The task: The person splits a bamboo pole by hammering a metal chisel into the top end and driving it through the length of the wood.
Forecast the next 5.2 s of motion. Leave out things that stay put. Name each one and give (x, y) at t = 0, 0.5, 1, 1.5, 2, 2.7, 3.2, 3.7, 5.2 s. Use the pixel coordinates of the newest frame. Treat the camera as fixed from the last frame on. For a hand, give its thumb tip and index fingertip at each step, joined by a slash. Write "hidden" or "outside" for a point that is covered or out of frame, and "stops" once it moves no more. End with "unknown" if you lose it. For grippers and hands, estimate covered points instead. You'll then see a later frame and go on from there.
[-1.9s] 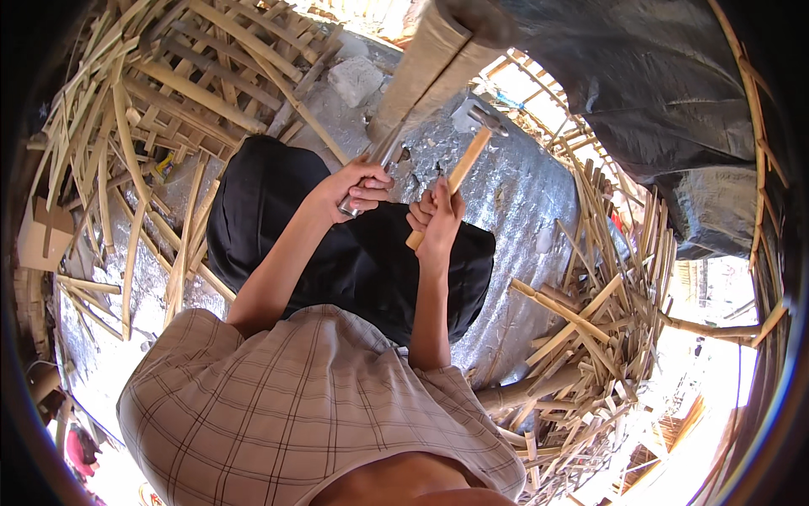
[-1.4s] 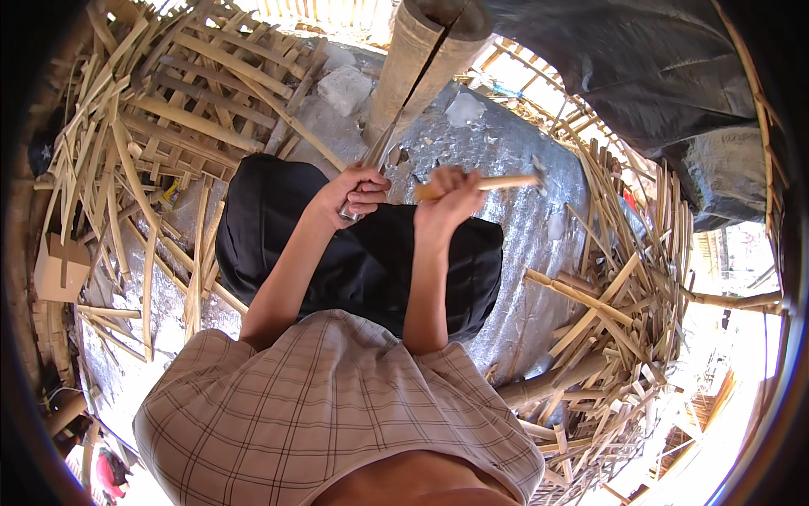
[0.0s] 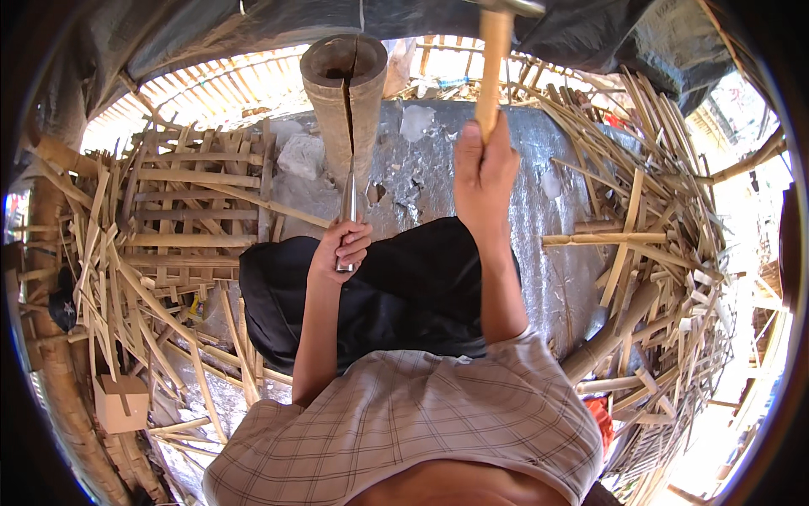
thick split bamboo pole: (346, 116) (342, 119) (344, 114) (341, 114) (341, 114) (349, 131) (390, 131) (362, 130) (351, 116)
metal chisel blade: (349, 213) (346, 211) (347, 210) (345, 207) (345, 205) (353, 224) (382, 222) (367, 223) (358, 209)
wooden-handled hammer: (490, 82) (480, 75) (425, 104) (407, 110) (469, 88) (454, 277) (496, 195) (489, 178) (486, 179)
left hand: (361, 224)/(355, 222) (356, 222)/(356, 220) (358, 220)/(356, 219) (356, 223)/(353, 219) (355, 220)/(353, 219) (358, 235)/(358, 233) (391, 231)/(387, 233) (381, 228)/(378, 229) (373, 215)/(366, 217)
right hand: (467, 126)/(476, 136) (450, 134)/(467, 145) (421, 156)/(439, 161) (420, 162)/(437, 165) (438, 151)/(457, 157) (449, 296)/(453, 307) (464, 220)/(466, 224) (450, 213)/(454, 222) (430, 203)/(432, 214)

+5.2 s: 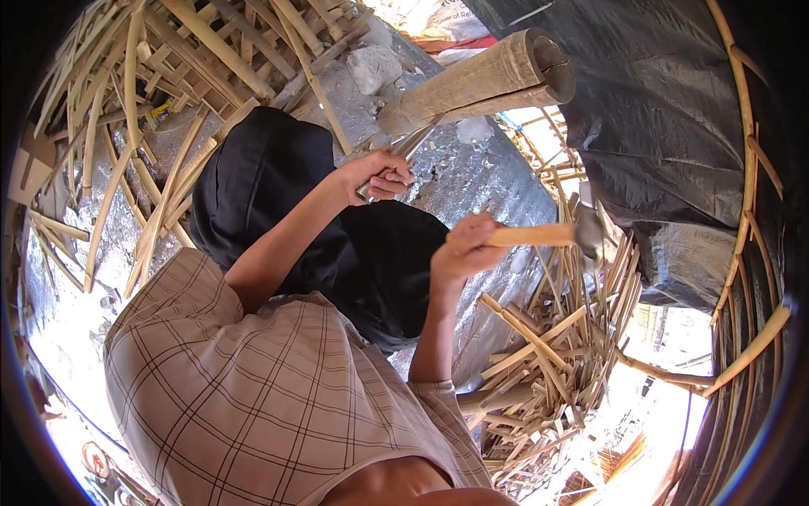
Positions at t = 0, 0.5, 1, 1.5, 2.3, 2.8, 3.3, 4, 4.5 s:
thick split bamboo pole: (470, 89) (468, 85) (472, 85) (470, 81) (474, 80) (465, 73) (457, 59) (452, 58) (437, 55)
metal chisel blade: (398, 157) (396, 155) (398, 153) (394, 154) (394, 152) (393, 146) (387, 136) (384, 139) (378, 135)
wooden-handled hammer: (528, 235) (494, 214) (496, 202) (462, 173) (440, 204) (455, 193) (460, 205) (461, 153) (464, 149)
left hand: (407, 173)/(398, 168) (406, 170)/(397, 166) (409, 168)/(389, 166) (403, 165)/(384, 163) (396, 166)/(393, 161) (391, 165)/(392, 159) (386, 154)/(389, 149) (382, 154)/(385, 148) (378, 152)/(382, 146)
right hand: (474, 212)/(463, 220) (457, 199)/(452, 208) (461, 200)/(459, 207) (442, 191)/(446, 199) (441, 198)/(427, 206) (449, 189)/(435, 195) (453, 190)/(441, 195) (454, 160)/(442, 172) (456, 153)/(445, 163)

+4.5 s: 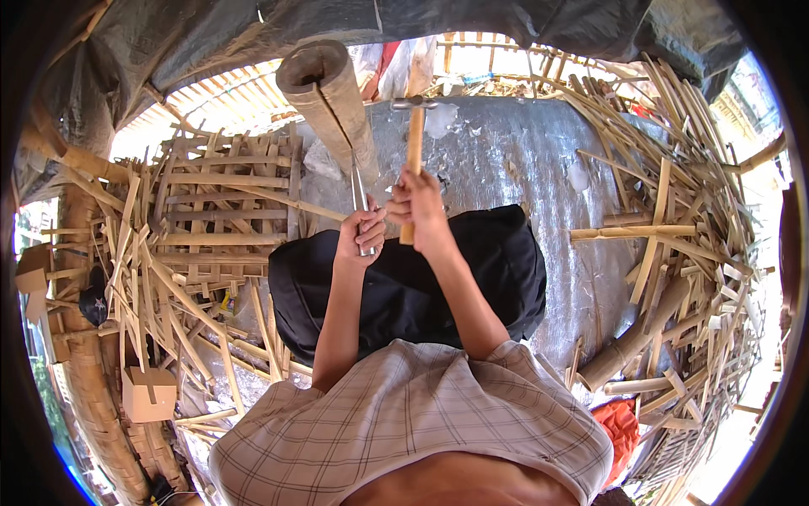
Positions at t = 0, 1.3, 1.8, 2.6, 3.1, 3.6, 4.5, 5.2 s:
thick split bamboo pole: (335, 118) (342, 113) (326, 110) (335, 129) (324, 146) (356, 141) (357, 135) (358, 133)
metal chisel blade: (360, 202) (361, 205) (352, 202) (350, 203) (346, 222) (354, 222) (368, 215) (369, 215)
wooden-handled hammer: (413, 156) (386, 151) (404, 145) (371, 153) (383, 150) (429, 214) (466, 210) (444, 158)
left hand: (372, 213)/(370, 207) (371, 214)/(369, 212) (365, 211)/(364, 208) (352, 211)/(352, 208) (355, 224)/(352, 227) (383, 217)/(377, 221) (375, 216)/(374, 233) (379, 212)/(372, 229)
right hand: (411, 164)/(411, 179) (397, 169)/(401, 168) (390, 169)/(395, 169) (371, 175)/(374, 174) (367, 171)/(369, 171) (433, 223)/(435, 227) (456, 215)/(452, 217) (438, 176)/(429, 194)

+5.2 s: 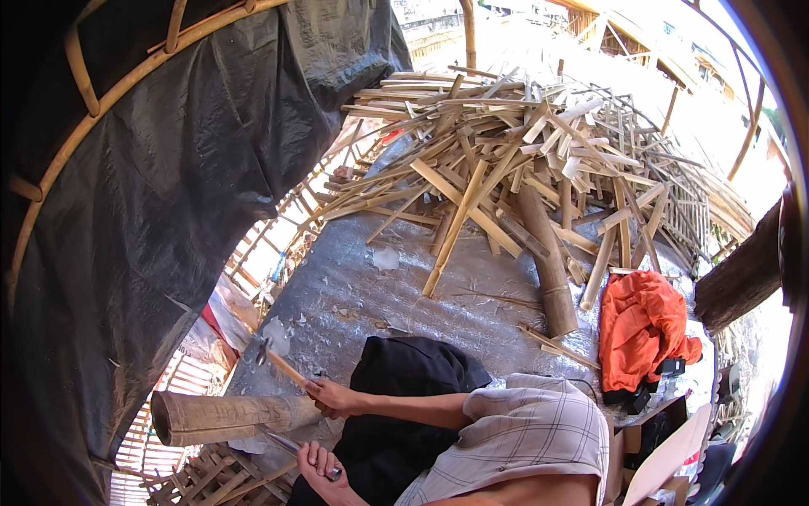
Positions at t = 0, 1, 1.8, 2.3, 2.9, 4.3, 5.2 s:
thick split bamboo pole: (234, 416) (245, 397) (258, 381) (284, 360) (249, 389) (258, 376) (273, 359)
metal chisel blade: (298, 453) (320, 440) (332, 432) (345, 408) (316, 444) (334, 414) (345, 405)
wooden-handled hammer: (292, 373) (313, 387) (344, 393) (376, 378) (382, 362) (336, 376) (339, 347)
left hand: (302, 444)/(310, 459) (330, 432)/(331, 442) (345, 424)/(345, 434) (364, 405)/(363, 415) (328, 440)/(327, 445) (351, 409)/(351, 418) (361, 400)/(359, 407)
right hand: (302, 388)/(313, 402) (327, 393)/(338, 406) (350, 396)/(362, 409) (386, 389)/(402, 388) (394, 377)/(411, 372) (360, 388)/(377, 390) (366, 364)/(379, 361)

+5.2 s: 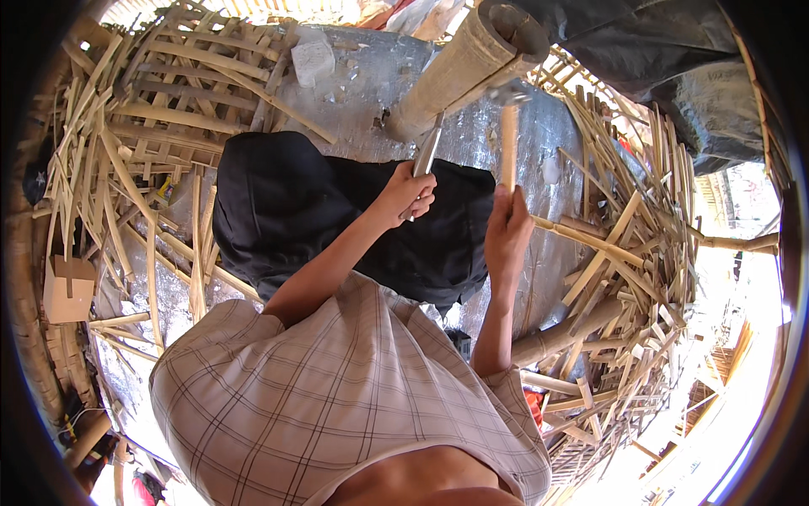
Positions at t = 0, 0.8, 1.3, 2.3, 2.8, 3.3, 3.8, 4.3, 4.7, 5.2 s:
thick split bamboo pole: (458, 76) (455, 73) (455, 72) (421, 53) (403, 54) (400, 59) (412, 66) (424, 58) (470, 89) (431, 80)
metal chisel blade: (423, 164) (419, 162) (418, 161) (403, 148) (394, 149) (391, 140) (398, 140) (418, 143) (422, 170) (396, 148)
wooden-handled hammer: (508, 154) (488, 158) (514, 155) (500, 163) (437, 189) (434, 186) (429, 207) (433, 219) (388, 157) (366, 139)
left hand: (435, 182)/(426, 181) (430, 182)/(420, 181) (427, 179)/(418, 177) (418, 162)/(406, 165) (408, 164)/(397, 165) (409, 155)/(396, 156) (420, 147)/(403, 148) (440, 155)/(425, 157) (440, 179)/(427, 182) (408, 158)/(407, 158)
right hand: (498, 188)/(499, 200) (488, 187)/(493, 203) (496, 190)/(499, 203) (473, 174)/(479, 184) (456, 203)/(466, 217) (440, 205)/(454, 214) (436, 228)/(448, 234) (442, 245)/(456, 249) (411, 191)/(419, 185) (379, 173)/(387, 155)

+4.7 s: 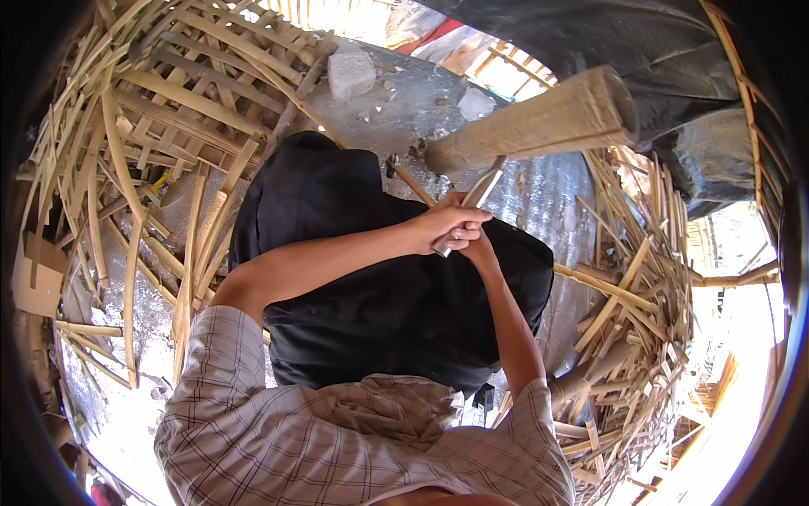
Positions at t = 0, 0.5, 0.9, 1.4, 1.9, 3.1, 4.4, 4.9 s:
thick split bamboo pole: (531, 124) (496, 109) (494, 141) (526, 135) (486, 81) (453, 59) (499, 86) (503, 89)
metal chisel blade: (471, 205) (451, 177) (451, 182) (459, 204) (445, 178) (442, 173) (461, 169) (467, 170)
wooden-handled hammer: (417, 190) (395, 167) (385, 160) (399, 174) (392, 170) (503, 182) (573, 165) (535, 162)
left hand: (490, 216)/(475, 219) (463, 190)/(460, 190) (463, 189)/(460, 189) (469, 220)/(460, 216) (463, 184)/(456, 189) (463, 178)/(452, 181) (481, 178)/(467, 180) (487, 179)/(474, 180)
right hand: (440, 228)/(447, 223) (407, 206)/(416, 188) (411, 203)/(403, 195) (416, 214)/(419, 206) (413, 207)/(414, 205) (510, 211)/(515, 231) (543, 200)/(537, 216) (535, 197)/(536, 211)

